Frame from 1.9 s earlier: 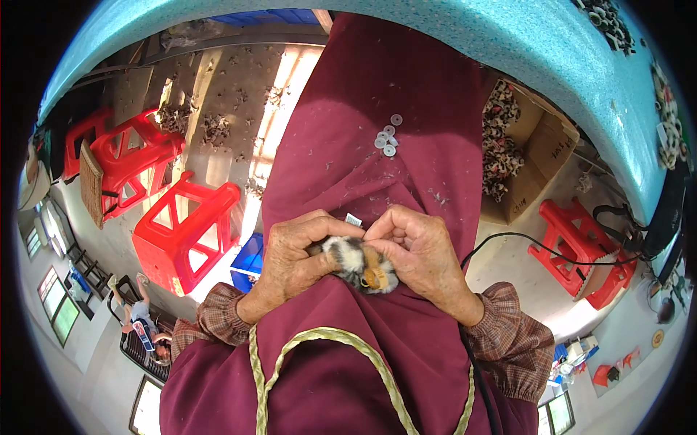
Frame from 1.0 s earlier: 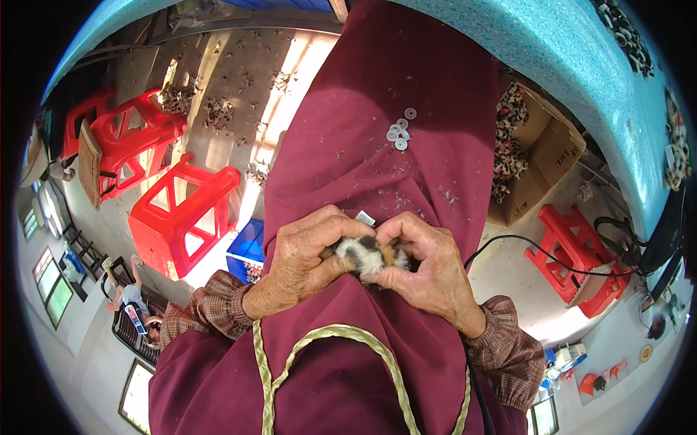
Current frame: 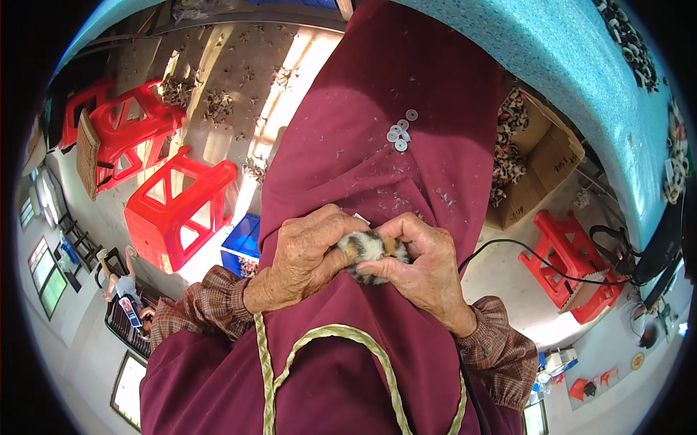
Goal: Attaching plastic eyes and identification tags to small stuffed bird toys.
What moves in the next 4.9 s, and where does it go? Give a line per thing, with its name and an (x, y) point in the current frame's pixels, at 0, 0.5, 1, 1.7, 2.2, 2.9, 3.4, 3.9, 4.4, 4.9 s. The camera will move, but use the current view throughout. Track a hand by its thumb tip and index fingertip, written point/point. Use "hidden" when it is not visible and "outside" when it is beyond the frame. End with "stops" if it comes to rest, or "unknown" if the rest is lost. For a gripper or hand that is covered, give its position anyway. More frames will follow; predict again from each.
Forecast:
leopard-print plush toy with yellow eye: (372, 254) (370, 245) (370, 243) (401, 244) hidden hidden hidden hidden hidden hidden
leopard-print plush toy with pink patch and orange loop: hidden hidden hidden hidden hidden hidden (534, 144) (439, 167) (416, 185) (415, 201)
left hand: (359, 253)/(363, 226) (351, 239)/(361, 219) (358, 252)/(380, 222) (382, 243)/(393, 214) (420, 189)/(412, 187) (403, 154)/(396, 154) (528, 115)/(541, 124) (428, 206)/(450, 134) (426, 207)/(407, 189) (424, 225)/(410, 208)
right hand: (355, 267)/(375, 244) (356, 250)/(377, 236) (397, 226)/(392, 215) (407, 211)/(405, 209) unknown

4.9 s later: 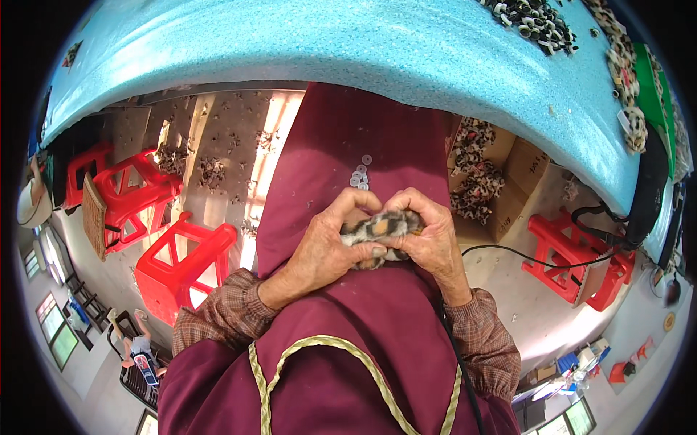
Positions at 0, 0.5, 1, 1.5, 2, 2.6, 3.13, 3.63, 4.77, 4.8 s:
leopard-print plush toy with pink patch and orange loop: (381, 231) (370, 237) (376, 236) (373, 238) (369, 241) (369, 235) (365, 230) (362, 226) (380, 235) (379, 236)
left hand: (388, 248)/(375, 236) (359, 222)/(359, 224) (360, 210)/(342, 202) (365, 224)/(360, 228) (355, 230)/(349, 240) (355, 222)/(349, 229) (347, 219)/(342, 223) (356, 226)/(355, 194) (370, 223)/(350, 198) (363, 219)/(345, 199)
right hand: (373, 238)/(386, 214) (375, 247)/(378, 217) (385, 232)/(381, 216) (376, 237)/(376, 222) (371, 237)/(381, 222) (373, 237)/(376, 213) (385, 220)/(385, 200) (397, 222)/(404, 219) (393, 238)/(394, 221) (392, 238)/(397, 223)

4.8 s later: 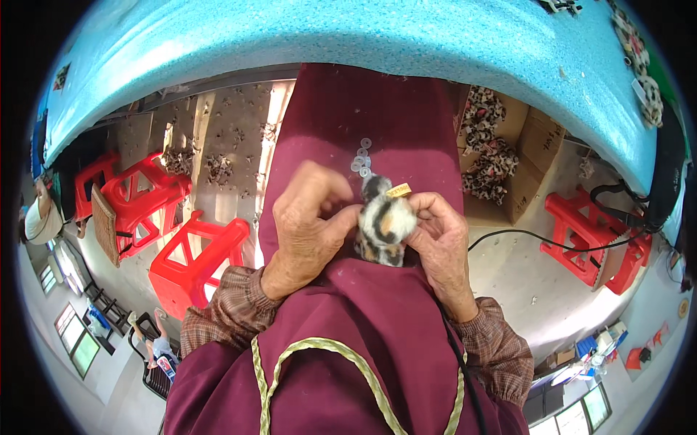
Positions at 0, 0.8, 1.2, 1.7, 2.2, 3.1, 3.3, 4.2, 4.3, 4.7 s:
leopard-print plush toy with pink patch and orange loop: (383, 223) (360, 223) (358, 222) (370, 226) (373, 226) (388, 235) (375, 237) (361, 211) stops
small black and white plastic eye: hidden hidden hidden hidden hidden hidden hidden (533, 14) (536, 14) (553, 26)
left hand: (363, 207)/(343, 186) (347, 191)/(377, 179) (343, 210)/(367, 187) (361, 213)/(382, 208) (369, 211)/(382, 206) (382, 230)/(396, 219) (375, 227)/(387, 213) (352, 193)/(361, 183) stops
right hand: (396, 225)/(401, 209) (383, 213)/(378, 181) (382, 208)/(380, 193) (389, 189)/(390, 190) (398, 192)/(399, 208) (416, 201)/(418, 210) (400, 205)/(402, 212) (535, 23)/(543, 12) (541, 22)/(546, 11) (556, 37)/(560, 25)

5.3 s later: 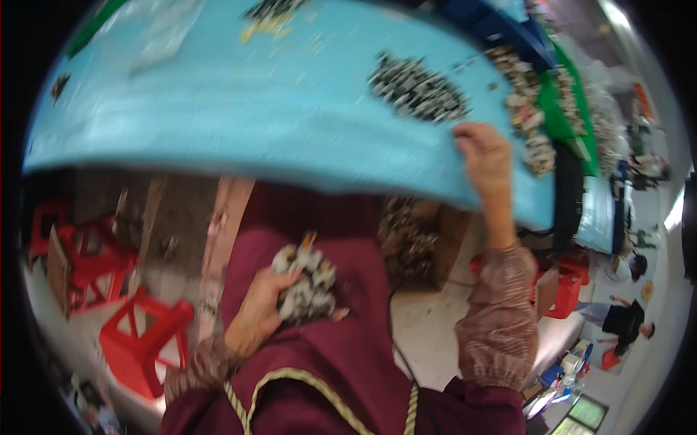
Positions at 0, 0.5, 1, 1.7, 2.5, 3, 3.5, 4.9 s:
leopard-print plush toy with pink patch and orange loop: (305, 283) (310, 281) (317, 287) (322, 285) (319, 284) (322, 293) (326, 296) (299, 343)
small black and white plastic eye: (399, 198) (348, 264) (342, 268) (353, 258) (336, 284) hidden hidden hidden
left hand: (298, 268)/(306, 257) (299, 263)/(312, 264) (305, 271)/(321, 268) (311, 264)/(327, 268) (323, 284)/(322, 272) (334, 308)/(320, 288) (327, 309)/(324, 289) (292, 357)/(290, 349)
right hand: (459, 136)/(458, 127) (349, 268)/(346, 253) (344, 269)/(340, 260) (355, 258)/(352, 248) (339, 286)/(339, 275) (337, 297)/(338, 292) (348, 302)/(342, 294) (325, 351)/(313, 344)

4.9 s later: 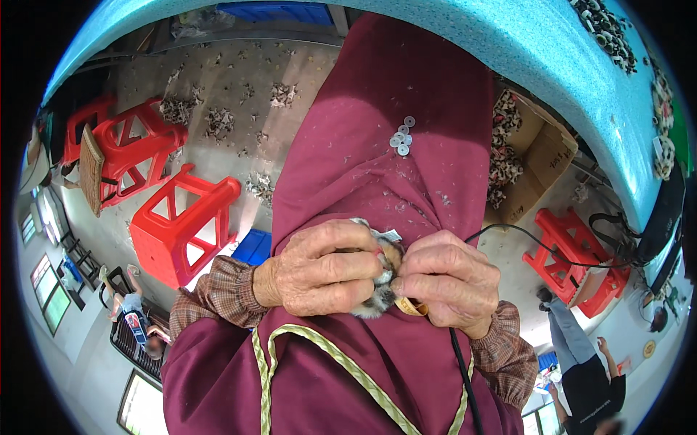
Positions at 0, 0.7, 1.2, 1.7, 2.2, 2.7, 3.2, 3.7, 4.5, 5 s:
leopard-print plush toy with pink patch and orange loop: (377, 270) (369, 259) (371, 261) (375, 254) (369, 260) (362, 237) (365, 258) (374, 265) (376, 256) (384, 201)
left hand: (360, 285)/(364, 278) (345, 284)/(359, 274) (354, 281)/(365, 273) (352, 277)/(352, 268) (350, 277)/(351, 283) (343, 275)/(360, 271) (344, 282)/(355, 279) (351, 280)/(358, 276) (365, 254)/(376, 242) (404, 207)/(403, 186)
right hand: (406, 287)/(401, 280) (394, 300)/(395, 292) (399, 288)/(395, 284) (394, 282)/(398, 291) (381, 287)/(395, 274) (390, 295)/(404, 287) (384, 254)/(381, 246) (400, 266)/(396, 266) (402, 236)/(400, 230) (412, 217)/(420, 187)

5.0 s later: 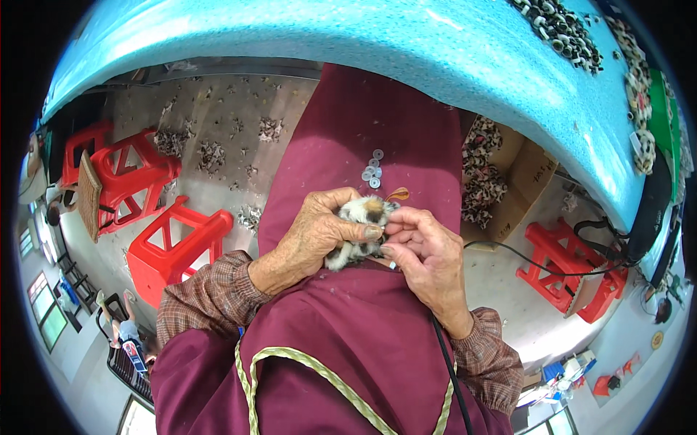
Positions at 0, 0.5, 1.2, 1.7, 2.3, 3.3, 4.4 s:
leopard-print plush toy with pink patch and orange loop: (358, 231) (369, 226) (390, 237) (396, 231) (406, 232) (401, 223) (397, 219)
small black and white plastic eye: hidden (400, 226) (410, 198) (427, 180) (430, 177) (447, 186) (454, 153)
left hand: (377, 236)/(376, 216) (370, 196)/(379, 205) (384, 227)/(399, 208) (388, 195)/(407, 206) (396, 200)/(413, 196) (393, 216)/(404, 201) (395, 195)/(406, 193)
right hand: (386, 244)/(391, 216) (402, 232)/(403, 213) (408, 201)/(407, 186) (424, 182)/(423, 175) (426, 180)/(425, 171) (449, 185)/(442, 179) (449, 159)/(452, 143)

